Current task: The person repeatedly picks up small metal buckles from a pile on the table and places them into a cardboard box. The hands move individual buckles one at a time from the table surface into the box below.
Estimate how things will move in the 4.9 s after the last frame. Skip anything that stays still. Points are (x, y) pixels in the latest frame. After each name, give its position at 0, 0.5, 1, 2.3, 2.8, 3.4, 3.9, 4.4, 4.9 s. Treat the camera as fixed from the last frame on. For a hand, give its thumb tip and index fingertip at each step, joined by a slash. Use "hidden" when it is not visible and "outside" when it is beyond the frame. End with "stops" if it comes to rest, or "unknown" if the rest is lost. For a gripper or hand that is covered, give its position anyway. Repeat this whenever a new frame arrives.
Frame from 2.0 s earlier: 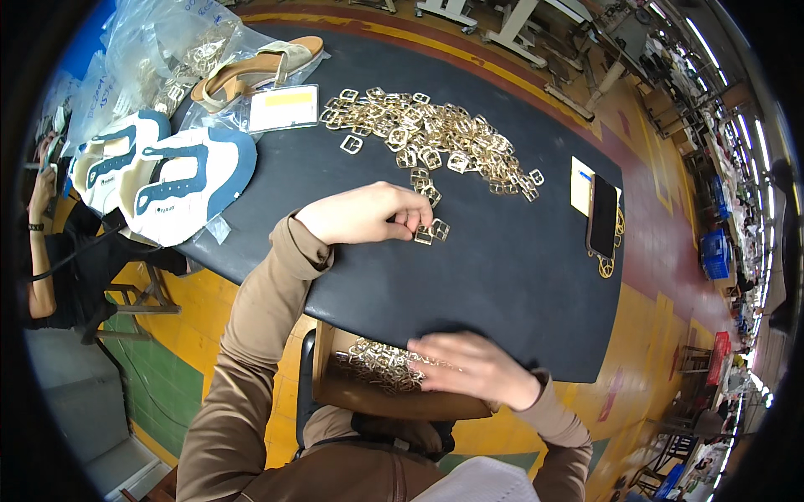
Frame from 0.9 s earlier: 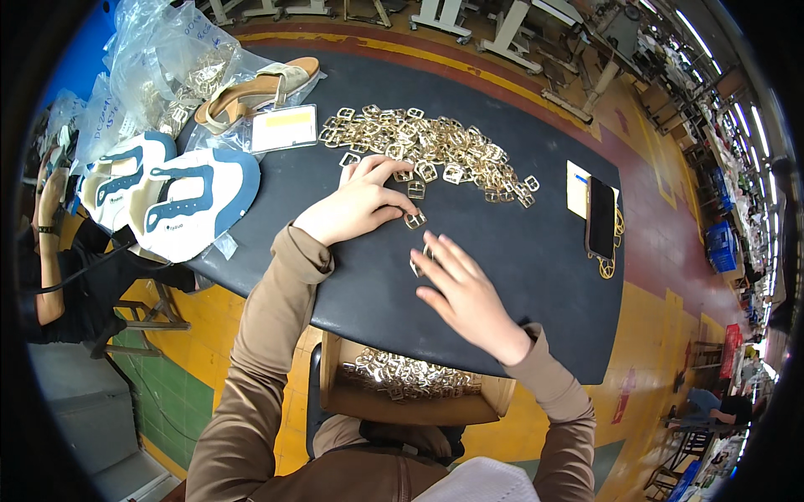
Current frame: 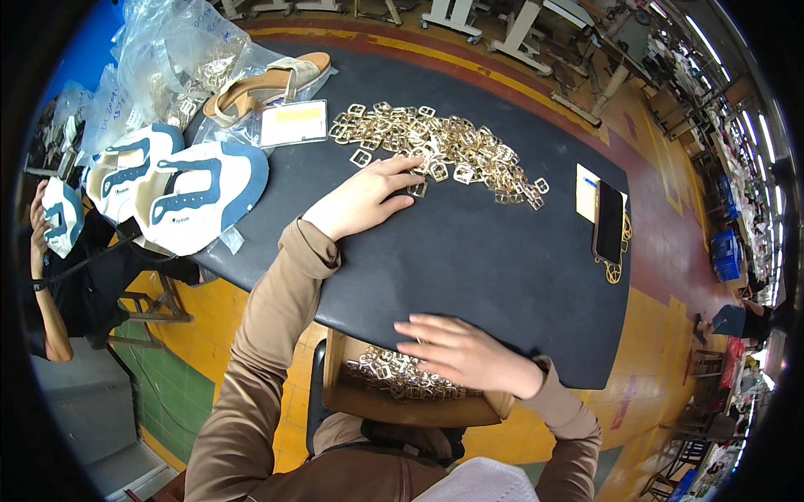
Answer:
gold metal buckle: (416, 188) (433, 216) (401, 251) hidden hidden hidden hidden hidden hidden
gold metal buckle: hidden hidden hidden (459, 196) (439, 238) hidden hidden hidden hidden
gold metal buckle: hidden hidden hidden (441, 178) (441, 178) (442, 243) hidden hidden hidden
gold metal buckle: hidden hidden hidden hidden hidden hidden (434, 186) (451, 250) (452, 270)
left hand: (405, 205)/(422, 179) (407, 226)/(425, 222) (399, 202)/(423, 188) (428, 231)/(448, 206) (405, 179)/(420, 169) (431, 240)/(453, 221) (428, 219)/(436, 176) (415, 210)/(448, 177) (431, 208)/(446, 183)
right hand: (419, 370)/(402, 347) (444, 260)/(435, 230) (410, 287)/(395, 263) (443, 402)/(414, 384) (435, 246)/(435, 214) (451, 323)/(436, 292) (419, 390)/(398, 366) (454, 254)/(453, 214) (435, 370)/(419, 338)

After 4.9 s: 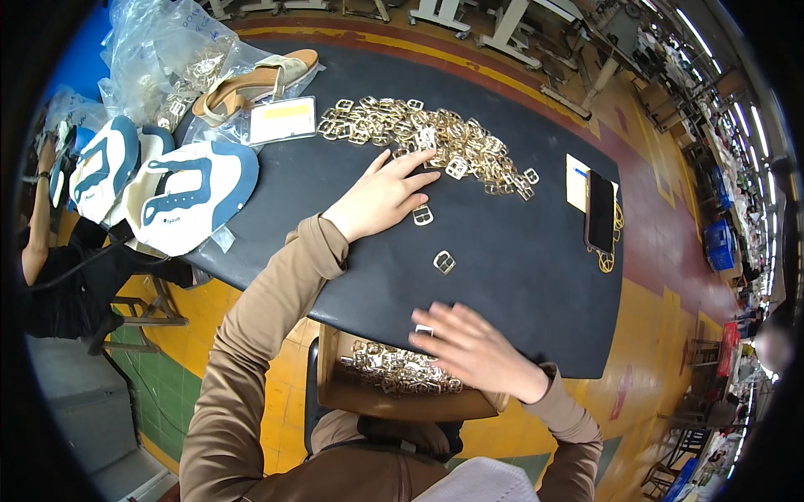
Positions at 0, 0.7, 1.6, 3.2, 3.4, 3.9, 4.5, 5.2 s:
gold metal buckle: hidden hidden (415, 228) (410, 228) (411, 224) (405, 237) (416, 260) hidden
left hand: (421, 201)/(436, 176) (423, 240)/(440, 236) (410, 242)/(437, 201) (401, 229)/(425, 221) (404, 231)/(425, 222) (405, 228)/(413, 207) (395, 218)/(415, 180) (390, 221)/(394, 203)
right hand: (430, 364)/(413, 331) (439, 344)/(418, 327) (487, 275)/(484, 244) (417, 306)/(404, 272) (402, 353)/(383, 319) (429, 257)/(421, 228) (415, 278)/(405, 242) (426, 224)/(416, 197)

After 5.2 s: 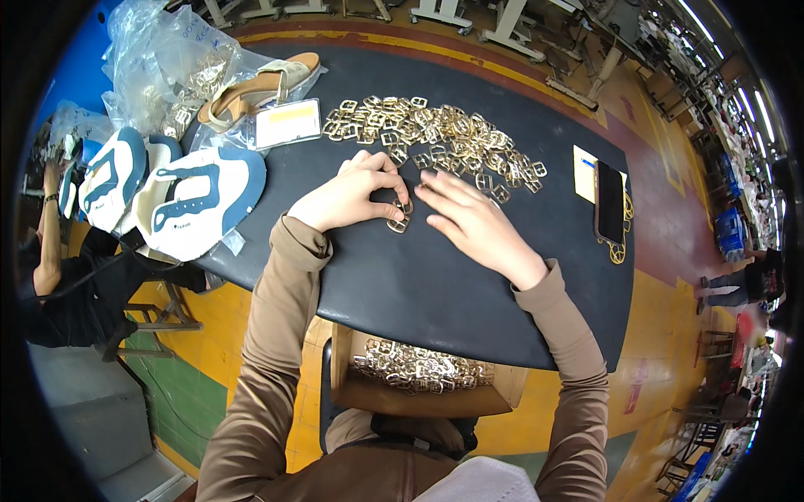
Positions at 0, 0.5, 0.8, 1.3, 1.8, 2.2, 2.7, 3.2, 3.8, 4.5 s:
gold metal buckle: (500, 193) (500, 193) (500, 193) (481, 244) hidden hidden hidden hidden hidden hidden
gold metal buckle: (397, 223) (398, 224) (398, 224) (404, 236) (406, 237) (404, 246) hidden hidden hidden hidden
gold metal buckle: (403, 206) (399, 207) (399, 207) (414, 223) (414, 223) (415, 240) hidden hidden hidden hidden
gold metal buckle: (484, 182) (484, 182) (484, 182) (484, 182) (484, 182) (484, 182) (484, 182) (490, 220) hidden hidden
gold metal buckle: hidden hidden hidden hidden hidden hidden hidden (438, 222) (451, 241) hidden
left hand: (398, 219)/(402, 201) (405, 187)/(412, 169) (395, 210)/(412, 185) (404, 231)/(415, 213) (404, 231)/(416, 214) (397, 178)/(410, 162) (446, 207)/(451, 159) (423, 223)/(435, 201) (428, 238)/(451, 220) (400, 212)/(415, 193)
right hand: (434, 221)/(423, 194) (427, 311)/(417, 278) (466, 335)/(448, 308) (492, 222)/(488, 203) (436, 343)/(425, 305) (418, 267)/(410, 234) (480, 313)/(461, 298) (486, 224)/(484, 194) (451, 388)/(416, 352) (425, 358)/(401, 325)

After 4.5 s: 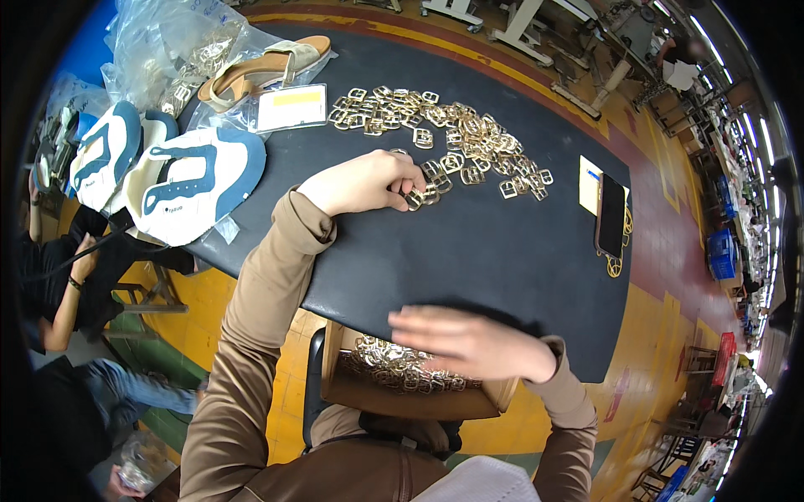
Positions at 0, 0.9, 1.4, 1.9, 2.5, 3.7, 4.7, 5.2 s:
gold metal buckle: hidden hidden hidden hidden hidden hidden (463, 267) (463, 283)
left hand: (402, 209)/(419, 190) (394, 187)/(415, 166) (399, 154)/(412, 129) (433, 164)/(430, 117) (450, 266)/(486, 215) (458, 279)/(476, 260) (444, 264)/(487, 259) (447, 276)/(473, 273)
right hand: (420, 361)/(397, 326) (399, 298)/(380, 268) (449, 362)/(432, 344) (473, 145)/(475, 114) (480, 287)/(483, 245) (514, 305)/(515, 283) (455, 335)/(470, 292) (467, 334)/(467, 303)

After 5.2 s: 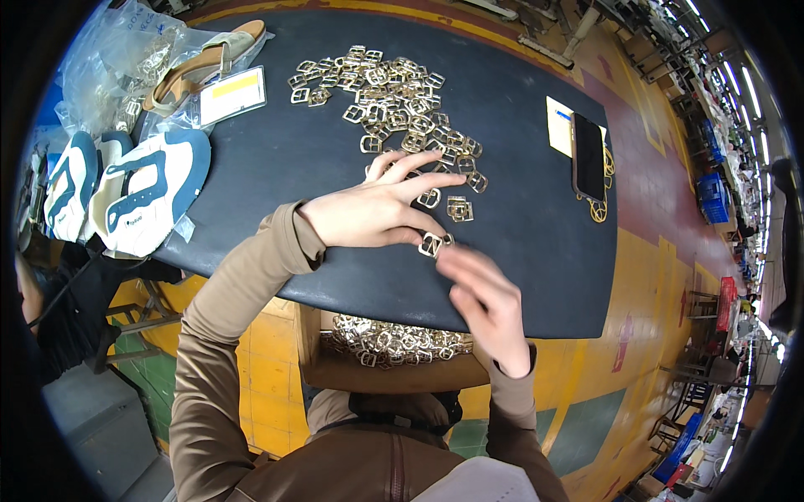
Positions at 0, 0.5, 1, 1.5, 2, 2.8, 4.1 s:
gold metal buckle: (460, 210) (460, 210) (425, 298) hidden hidden hidden hidden
gold metal buckle: hidden (401, 195) (408, 214) (410, 220) hidden hidden hidden
gold metal buckle: hidden (427, 196) (427, 196) (427, 196) (427, 196) (427, 196) (421, 270)
gold metal buckle: hidden hidden hidden hidden hidden (441, 176) (438, 233)
left hand: (412, 239)/(439, 232) (381, 202)/(392, 181) (382, 232)/(399, 198) (382, 245)/(396, 216) (376, 230)/(385, 197) (350, 206)/(358, 201) (359, 216)/(366, 209)
right hand: (439, 299)/(433, 265) (420, 350)/(397, 320) (434, 331)/(421, 303) (426, 276)/(413, 238) (401, 281)/(391, 246) (388, 299)/(371, 263) (427, 285)/(421, 266)

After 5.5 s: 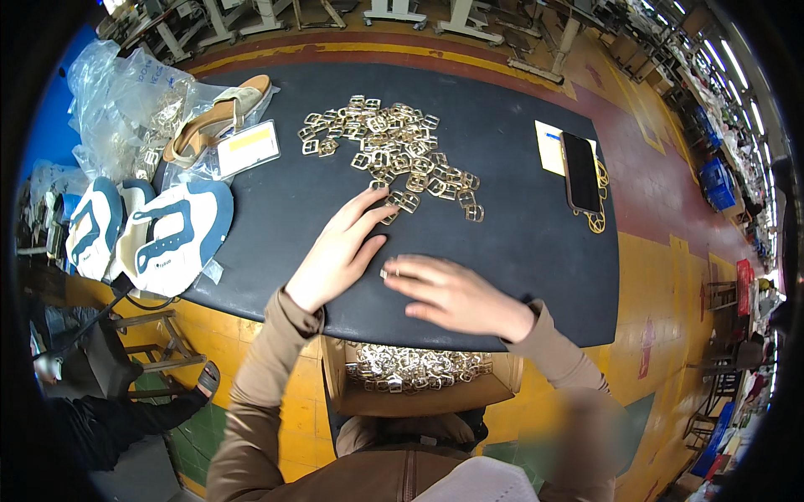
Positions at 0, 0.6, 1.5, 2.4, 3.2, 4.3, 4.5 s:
gold metal buckle: (407, 202) (401, 238) hidden hidden hidden hidden hidden
gold metal buckle: (388, 215) (380, 230) hidden hidden hidden hidden hidden
gold metal buckle: (474, 212) (474, 212) (474, 212) (482, 257) (483, 260) hidden hidden
gold metal buckle: hidden hidden hidden (445, 220) (443, 213) (435, 215) (426, 239)
left hand: (382, 239)/(394, 207) (383, 240)/(400, 212) (363, 198)/(374, 182) (414, 243)/(426, 237) (416, 237)/(431, 230) (398, 214)/(404, 206) (384, 206)/(396, 194)
right hand: (408, 313)/(386, 279) (414, 258)/(399, 223) (382, 358)/(363, 320) (495, 264)/(482, 241) (508, 305)/(498, 283) (444, 305)/(427, 272) (435, 264)/(420, 235)

